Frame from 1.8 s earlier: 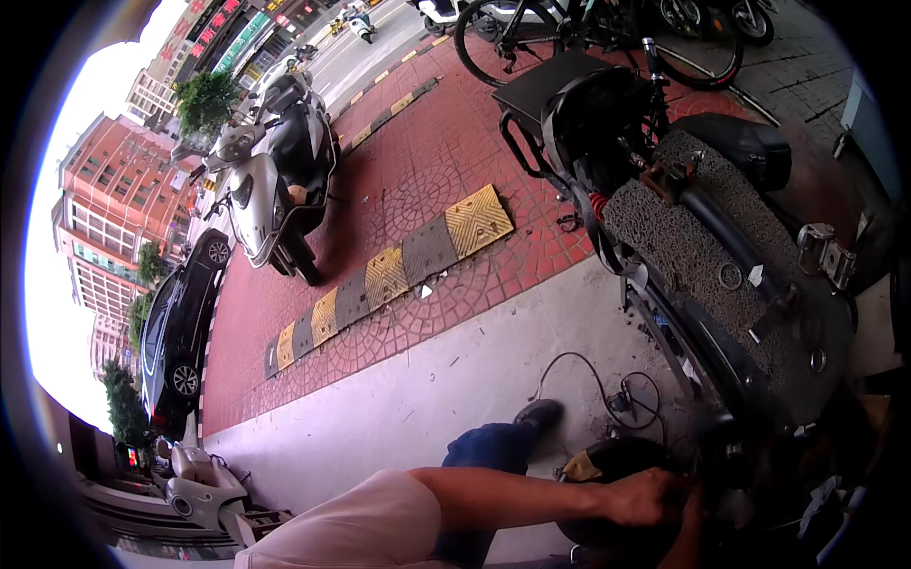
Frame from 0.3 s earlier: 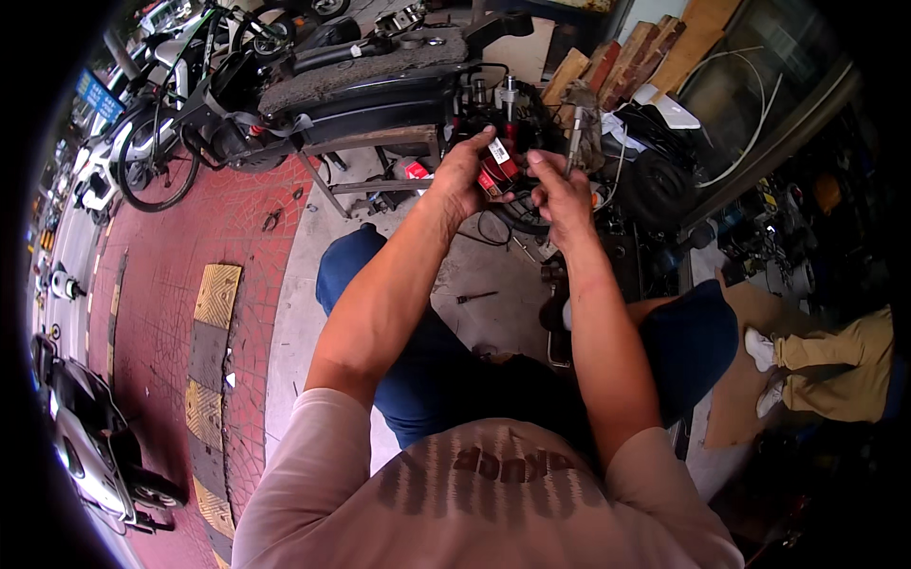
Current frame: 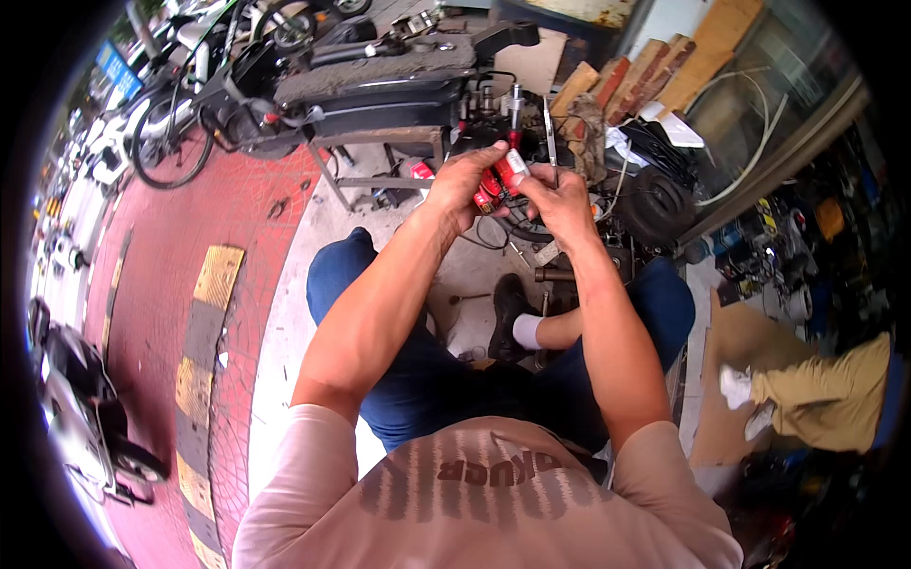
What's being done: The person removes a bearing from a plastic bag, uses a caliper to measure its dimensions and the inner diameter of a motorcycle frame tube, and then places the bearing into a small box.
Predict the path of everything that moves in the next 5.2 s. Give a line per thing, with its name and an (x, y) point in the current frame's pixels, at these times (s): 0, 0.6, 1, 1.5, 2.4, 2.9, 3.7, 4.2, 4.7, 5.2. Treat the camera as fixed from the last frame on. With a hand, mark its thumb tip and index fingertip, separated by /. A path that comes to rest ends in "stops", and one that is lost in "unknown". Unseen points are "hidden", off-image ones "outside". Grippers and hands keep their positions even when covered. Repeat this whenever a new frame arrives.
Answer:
steel vernier caliper: (549, 139) (485, 54) (483, 23) (486, 31) (512, 129) (539, 130) hidden hidden (521, 237) (525, 240)
small red cardboard box: (511, 169) (462, 81) (465, 39) stops
small red cardboard box: (487, 189) (452, 218) (468, 174) (466, 159) (484, 162) (515, 168) (522, 171) (503, 155) (509, 165) (480, 140)
left hand: (497, 142)/(510, 158) (450, 197)/(448, 186) (459, 154)/(460, 152) (456, 140)/(460, 150) (490, 156)/(487, 164) (512, 138)/(519, 169) (521, 138)/(527, 170) (496, 137)/(494, 156) (514, 185)/(503, 158) (486, 145)/(461, 124)
right hand: (515, 177)/(516, 177) (475, 72)/(476, 92) (471, 38)/(475, 49) (475, 43)/(489, 50) (494, 160)/(490, 153) (525, 153)/(525, 160) (535, 170)/(531, 157) (506, 163)/(517, 161) (519, 177)/(501, 186) (516, 201)/(506, 207)

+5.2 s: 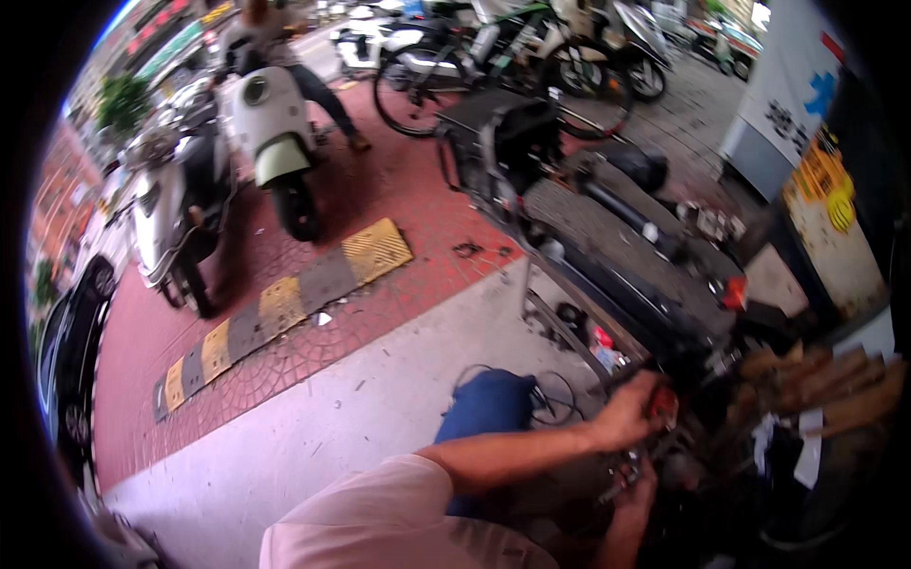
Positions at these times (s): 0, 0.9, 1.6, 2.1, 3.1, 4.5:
steel vernier caliper: (621, 486) (631, 473) (653, 467) (666, 447) (670, 434) (648, 430)
clear plastic bag: (628, 467) (628, 452) (644, 446) (646, 441) (641, 436) (630, 438)
small red cardboard box: (665, 405) hidden (713, 273) stops
left hand: (663, 418)/(664, 377) (721, 285)/(712, 250) (653, 436)/(639, 435) (650, 419)/(653, 430) (645, 419)/(642, 432) (637, 420)/(632, 424)
right hand: (646, 450)/(634, 448) (640, 456)/(631, 455) (660, 449)/(659, 445) (657, 442)/(662, 441) (647, 442)/(654, 441) (629, 444)/(636, 434)

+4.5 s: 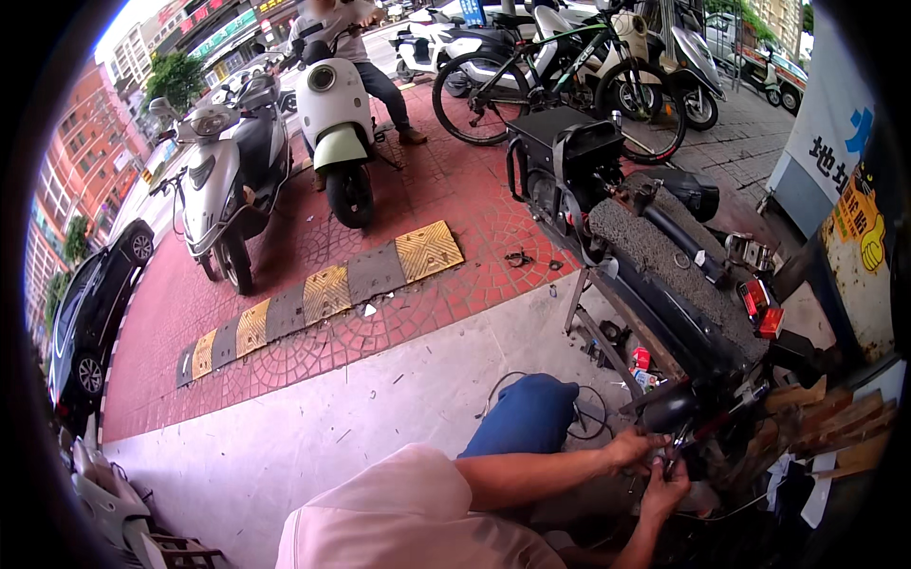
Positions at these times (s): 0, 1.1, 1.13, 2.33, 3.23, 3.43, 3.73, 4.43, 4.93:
steel vernier caliper: (678, 448) (667, 458) (666, 458) (676, 445) (689, 421) (712, 434) (703, 432) (691, 424) (685, 442)
steel ring bearing: hidden hidden hidden hidden (617, 435) (632, 449) (633, 461) stops
clear plastic bag: (659, 454) (651, 463) (651, 463) (655, 452) (621, 436) (635, 453) (639, 459) (648, 452) (635, 455)
left hand: (668, 436)/(662, 441) (667, 434)/(659, 453) (666, 434)/(657, 453) (654, 421)/(651, 424) (617, 433)/(636, 425) (632, 444)/(648, 442) (645, 449)/(656, 447) (646, 427)/(658, 451) (639, 431)/(651, 451)
right hand: (657, 460)/(665, 450) (648, 468)/(656, 465) (648, 469)/(656, 466) (646, 464)/(652, 464) (650, 441)/(652, 438) (668, 452)/(668, 447) (660, 455)/(663, 453) (669, 446)/(675, 450) (656, 453)/(664, 456)

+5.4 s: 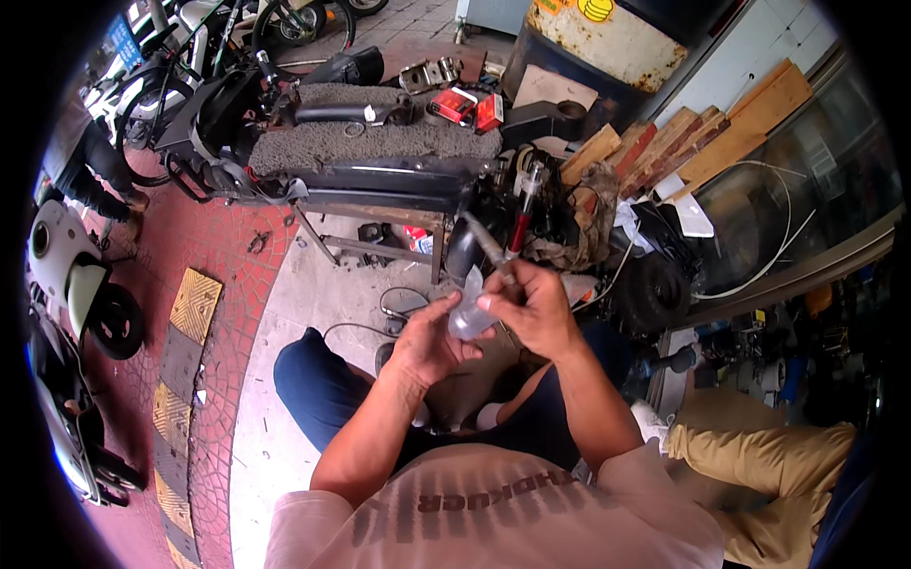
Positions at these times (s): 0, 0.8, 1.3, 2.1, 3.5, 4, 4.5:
steel vernier caliper: (491, 250) (548, 251) (516, 241) (542, 245) (590, 229) (599, 223) (521, 282)
steel ring bearing: (467, 319) (488, 317) (476, 325) (437, 347) (344, 90) (340, 157) (465, 323)
clear plastic bag: (470, 309) (488, 309) (477, 313) (477, 309) (431, 83) (431, 83) hidden
left hand: (452, 291)/(480, 296) (480, 294)/(499, 291) (474, 287)/(489, 292) (449, 317)/(456, 320) (368, 90)/(359, 95) (349, 111)/(362, 127) (459, 313)/(471, 302)
right hand: (480, 297)/(490, 294) (499, 284)/(513, 274) (490, 285)/(500, 275) (503, 283)/(503, 278) (568, 250)/(561, 257) (591, 238)/(586, 241) (526, 304)/(544, 279)

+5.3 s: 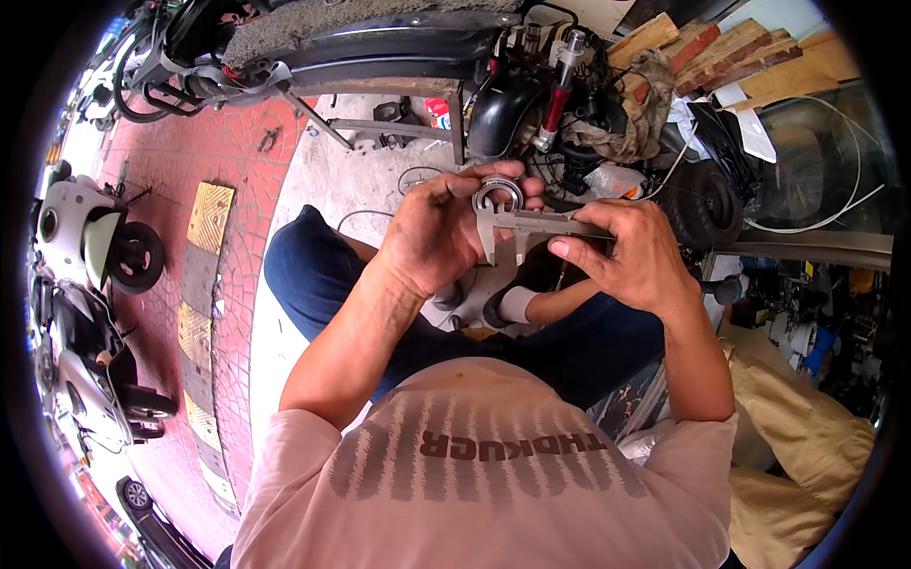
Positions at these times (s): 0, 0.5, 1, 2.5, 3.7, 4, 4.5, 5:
left hand: (472, 176)/(520, 170) (445, 151)/(515, 174) (464, 164)/(512, 174) (459, 187)/(493, 188) (481, 231)/(502, 207) (492, 229)/(508, 211) (493, 232)/(510, 214) (503, 232)/(516, 216)
right hand: (557, 251)/(584, 229) (558, 249)/(578, 225) (555, 247)/(571, 204) (548, 243)/(556, 192) (556, 254)/(565, 206) (556, 256)/(568, 208) (559, 260)/(571, 212) (558, 265)/(571, 220)

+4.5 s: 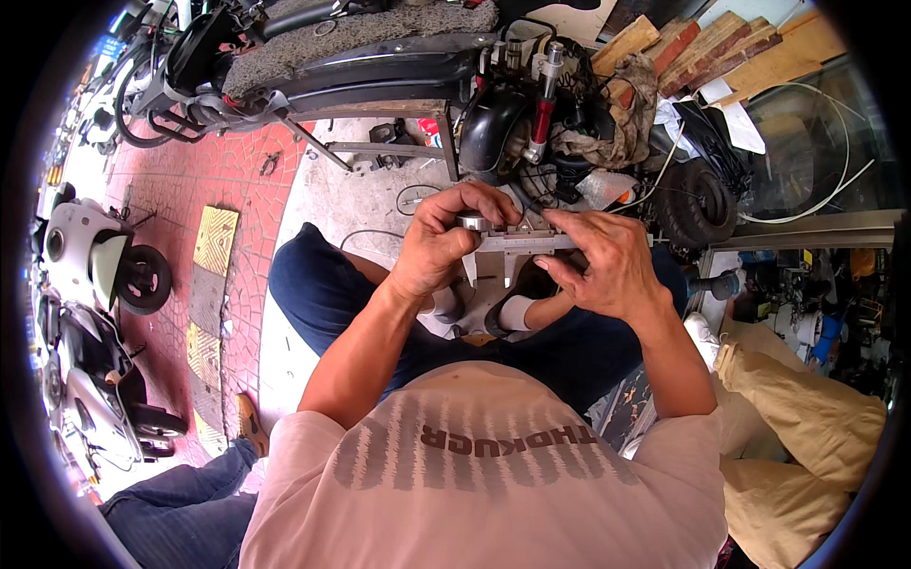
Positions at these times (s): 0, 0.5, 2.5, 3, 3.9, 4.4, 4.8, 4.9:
steel vernier caliper: (522, 242) (529, 249) (620, 286) (651, 222) (620, 200) (617, 207) stops
steel ring bearing: (474, 222) (485, 225) (497, 259) (534, 250) (529, 208) (542, 209) (534, 208) (533, 208)
left hand: (477, 240)/(494, 223) (489, 241)/(501, 224) (501, 249)/(508, 253) (547, 221)/(546, 244) (545, 170)/(555, 192) (557, 159)/(569, 183) (554, 156)/(556, 180) (554, 158)/(555, 180)
right hand: (546, 263)/(554, 217) (546, 269)/(555, 225) (621, 291)/(627, 296) (657, 238)/(670, 219) (636, 224)/(659, 179) (635, 231)/(657, 185) (634, 229)/(650, 182) (634, 229)/(649, 183)

